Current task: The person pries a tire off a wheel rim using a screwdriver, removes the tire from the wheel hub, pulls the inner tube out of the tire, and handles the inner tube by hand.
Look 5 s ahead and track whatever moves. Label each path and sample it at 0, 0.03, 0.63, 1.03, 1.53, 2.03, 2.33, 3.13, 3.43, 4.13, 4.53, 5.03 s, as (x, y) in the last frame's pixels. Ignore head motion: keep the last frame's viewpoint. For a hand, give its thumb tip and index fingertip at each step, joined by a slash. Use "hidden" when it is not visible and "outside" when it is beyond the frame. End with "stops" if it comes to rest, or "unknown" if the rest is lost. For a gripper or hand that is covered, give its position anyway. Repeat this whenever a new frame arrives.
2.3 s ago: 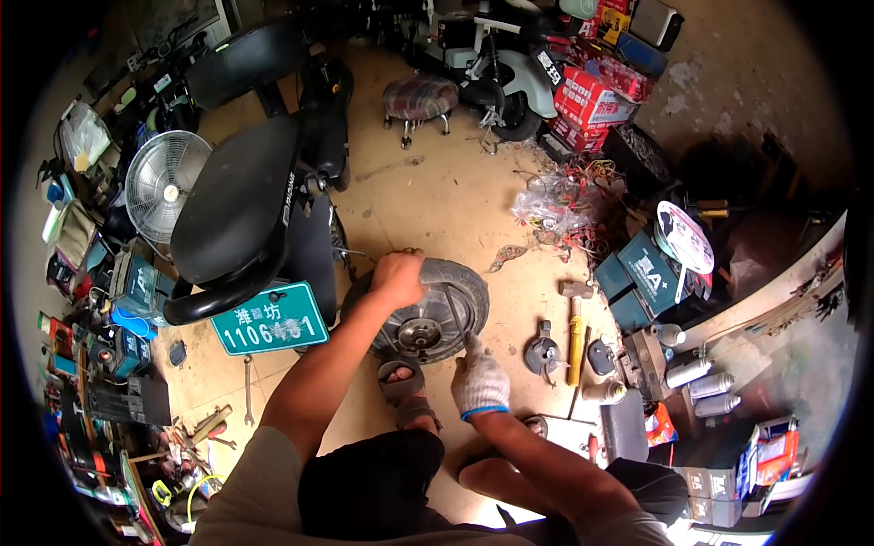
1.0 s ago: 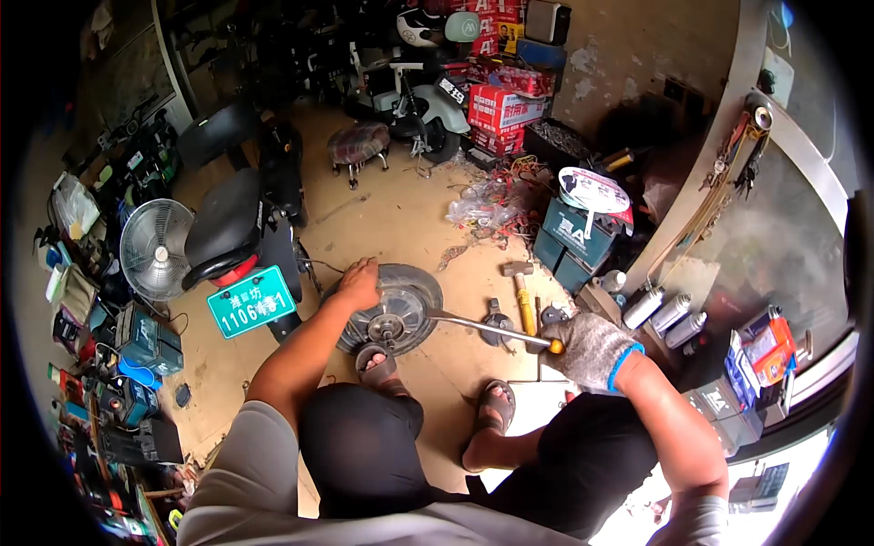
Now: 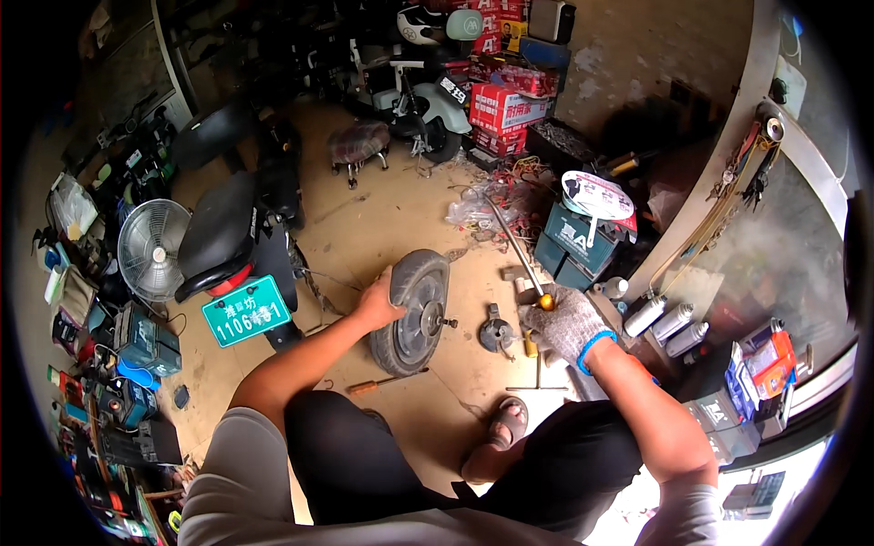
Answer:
black rubber tire: (408, 311) (409, 311) (407, 307) (418, 303) (415, 304) (396, 335) (400, 330) (408, 339) (410, 336) (406, 331) (404, 329) (389, 322)
metal wheel hub with rim: (423, 317) (424, 316) (417, 315) (429, 316) (425, 313) (400, 349) (406, 341) (414, 353) (416, 349) (410, 344) (408, 339) (394, 332)
long screwdriver with yellow and black handle: (526, 263) (531, 265) (470, 424) (473, 411) (475, 396) (543, 340) (519, 302) (442, 345) (431, 332) (415, 331) (418, 342) (403, 332)
screwdriver with orange wooden handle: (378, 384) (378, 384) (378, 384) (427, 395) (484, 404) (560, 356) (540, 382) stops
left hand: (408, 312)/(395, 267) (406, 311)/(390, 265) (400, 318)/(391, 264) (412, 328)/(399, 276) (411, 323)/(395, 270) (401, 319)/(413, 280) (401, 327)/(379, 302) (403, 344)/(393, 322) (410, 339)/(401, 318) (399, 332)/(392, 308) (392, 322)/(386, 301) (375, 315)/(368, 295)
right hand: (520, 316)/(523, 308) (525, 312)/(526, 305) (499, 410)/(504, 409) (397, 407)/(393, 402) (503, 401)/(502, 397) (565, 368)/(565, 365) (529, 333)/(529, 317) (460, 358)/(451, 346) (445, 338)/(447, 331) (430, 348)/(437, 342) (436, 373)/(433, 353) (424, 355)/(419, 335)

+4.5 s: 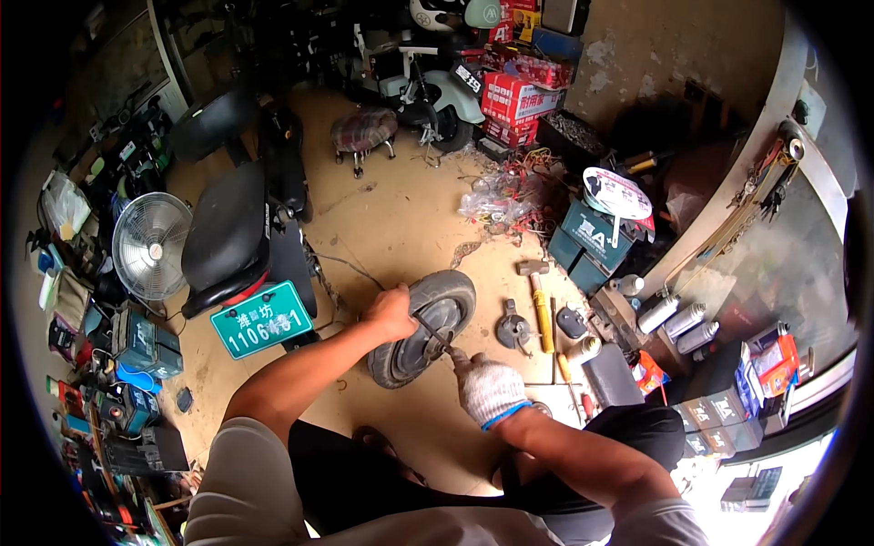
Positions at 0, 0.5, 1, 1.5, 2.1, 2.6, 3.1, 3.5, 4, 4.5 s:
black rubber tire: (422, 325) (406, 319) (421, 319) (417, 330) (405, 328) (415, 335) (399, 326) (424, 320) (422, 317) (402, 334)
metal wheel hub with rim: (426, 336) (411, 329) (427, 334) (424, 343) (413, 340) (421, 348) (404, 339) (431, 334) (433, 326) (410, 345)
long screwdriver with yellow and black handle: (442, 341) (425, 330) (438, 362) (491, 359) (487, 296) (453, 341) (431, 337) (435, 355) (468, 331) (485, 309)
left hand: (409, 319)/(401, 296) (390, 312)/(381, 291) (417, 324)/(402, 274) (418, 331)/(404, 301) (389, 327)/(377, 284) (408, 337)/(399, 307) (390, 322)/(380, 283) (418, 341)/(397, 294) (413, 337)/(393, 290) (400, 324)/(391, 291)
right hand: (464, 373)/(458, 351) (448, 354)/(442, 333) (416, 375)/(415, 383) (469, 369)/(472, 367) (485, 325)/(494, 299) (477, 357)/(471, 342) (450, 355)/(456, 350) (418, 374)/(420, 382) (447, 347)/(449, 348) (484, 341)/(492, 320)

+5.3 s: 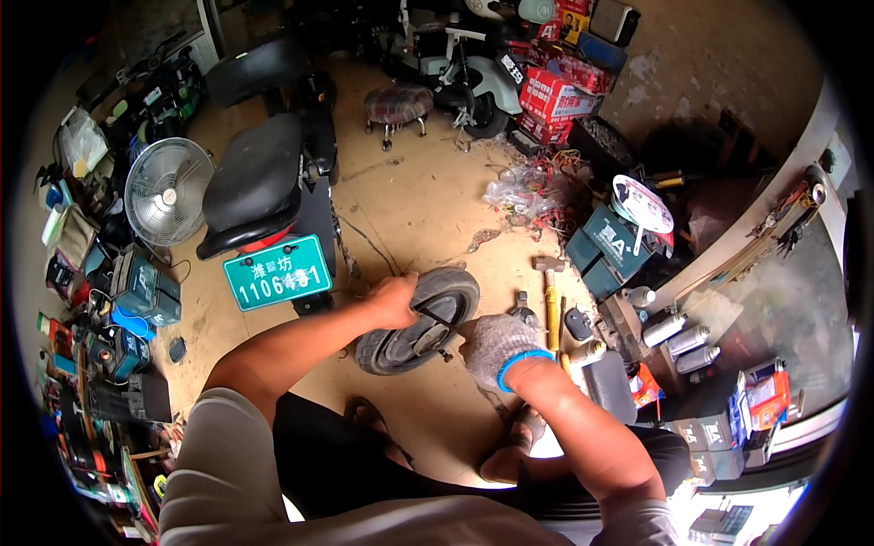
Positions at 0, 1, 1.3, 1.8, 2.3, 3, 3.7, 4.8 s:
black rubber tire: (417, 319) (411, 310) (424, 312) (434, 307) (407, 314) (404, 319) (405, 314) (416, 296)
metal wheel hub with rim: (421, 332) (416, 323) (429, 327) (443, 320) (414, 326) (410, 332) (408, 328) (427, 305)
long screwdriver with yellow and black handle: (448, 328) (434, 342) (428, 345) (484, 311) (482, 309) (444, 332) (436, 344) (446, 321)
left hand: (413, 313)/(410, 280) (411, 300)/(405, 257) (421, 317)/(410, 262) (430, 321)/(414, 272) (417, 296)/(410, 271) (403, 313)/(400, 279) (410, 306)/(409, 264) (408, 298)/(385, 270)
right hand: (468, 347)/(472, 345) (430, 364)/(440, 363) (405, 360)/(407, 362) (451, 324)/(450, 329) (481, 334)/(487, 316) (458, 356)/(459, 340) (437, 370)/(447, 368) (416, 338)/(417, 345)

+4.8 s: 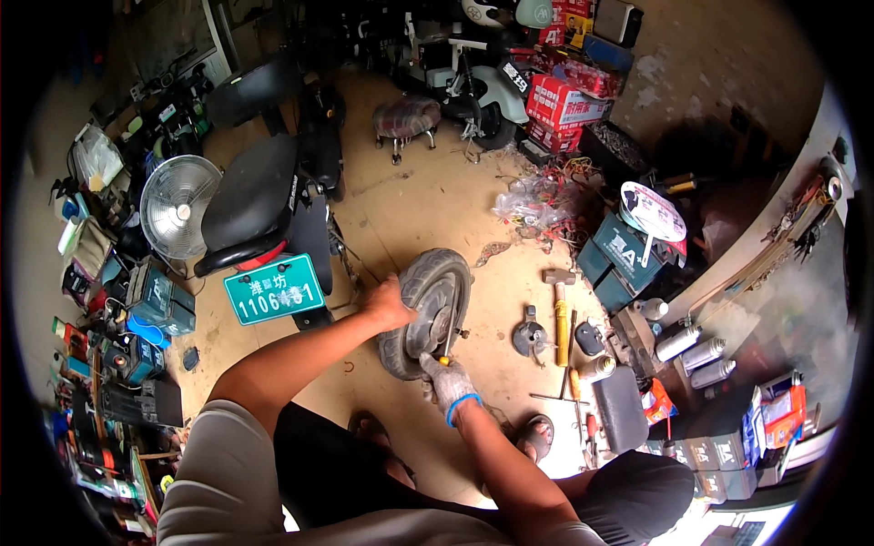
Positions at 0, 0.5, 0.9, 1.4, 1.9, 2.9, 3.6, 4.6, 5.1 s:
black rubber tire: (423, 311) (424, 309) (425, 310) (406, 313) (417, 309) (450, 301) (443, 329) (426, 342) (449, 336)
metal wheel hub with rim: (434, 321) (435, 316) (433, 321) (416, 328) (428, 325) (431, 318) (431, 338) (407, 356) (430, 348)
long screwdriver with yellow and black handle: (448, 339) (508, 377) (505, 395) (500, 417) stops
left hand: (414, 313)/(392, 285) (412, 305)/(392, 280) (404, 313)/(394, 272) (387, 324)/(371, 286) (420, 316)/(386, 291) (475, 349)/(452, 336) (420, 328)/(408, 309) (408, 332)/(408, 305) (437, 331)/(436, 302)
right hand: (421, 354)/(421, 361) (487, 392)/(497, 398) (483, 360)/(516, 336) (412, 299)/(400, 261) (441, 277)/(458, 245) (437, 309)/(461, 310) (436, 309)/(452, 310) (419, 339)/(416, 339) (449, 327)/(443, 327)

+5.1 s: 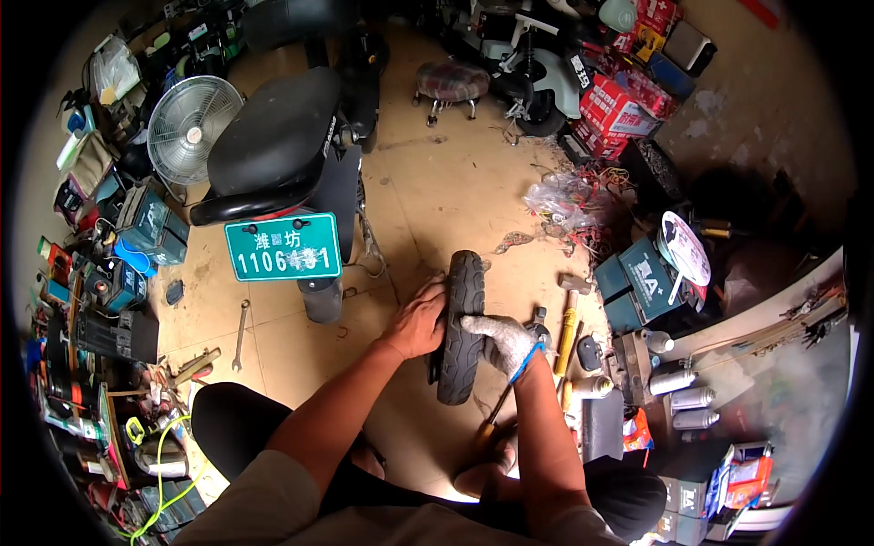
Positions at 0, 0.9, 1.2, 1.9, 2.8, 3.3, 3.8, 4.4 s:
black rubber tire: (462, 328) (478, 313) (486, 310) (472, 294) (484, 303) (482, 304) stops
metal wheel hub with rim: (438, 337) (471, 323) (478, 319) (466, 305) (469, 317) (469, 318) (468, 317) (471, 324)
long screwdriver with yellow and black handle: (494, 414) (494, 414) (494, 414) (494, 414) (500, 405) (561, 344) (491, 387) (506, 325)
left hand: (448, 318)/(454, 288) (504, 310)/(504, 286) (512, 312)/(506, 300) (503, 299)/(495, 298) (488, 300)/(485, 298) (494, 291)/(489, 290) (496, 292)/(492, 290) (495, 307)/(489, 307)
right hand: (466, 321)/(457, 317) (493, 266)/(528, 273) (501, 267)/(534, 276) (484, 256)/(512, 261) (483, 429)/(501, 426) (539, 375)/(549, 359) (505, 362)/(496, 366) (529, 363)/(536, 359)

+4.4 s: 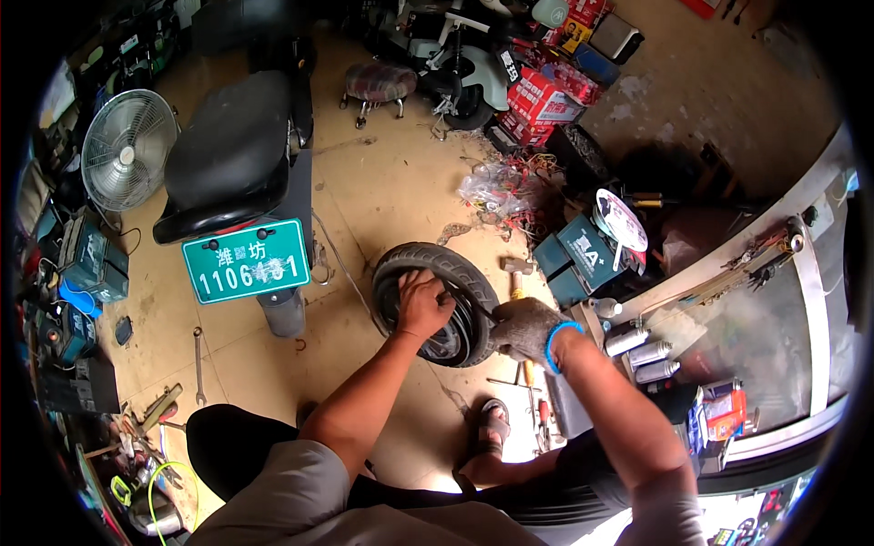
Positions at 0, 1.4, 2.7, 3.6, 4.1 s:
black rubber tire: (437, 300) (440, 311) (418, 301) (416, 293) (423, 316)
metal wheel hub with rim: (427, 315) (416, 332) (389, 329) (392, 330) (396, 332)
long screwdriver with yellow and black handle: (478, 304) (487, 294) (447, 292) (441, 287) (447, 295)
left hand: (448, 295)/(442, 296) (423, 311)/(402, 318) (388, 310)/(380, 292) (404, 320)/(403, 305) (421, 315)/(405, 319)
right hand: (494, 341)/(500, 336) (506, 300)/(500, 299) (478, 309)/(477, 310) (473, 288)/(470, 288) (484, 287)/(479, 279)

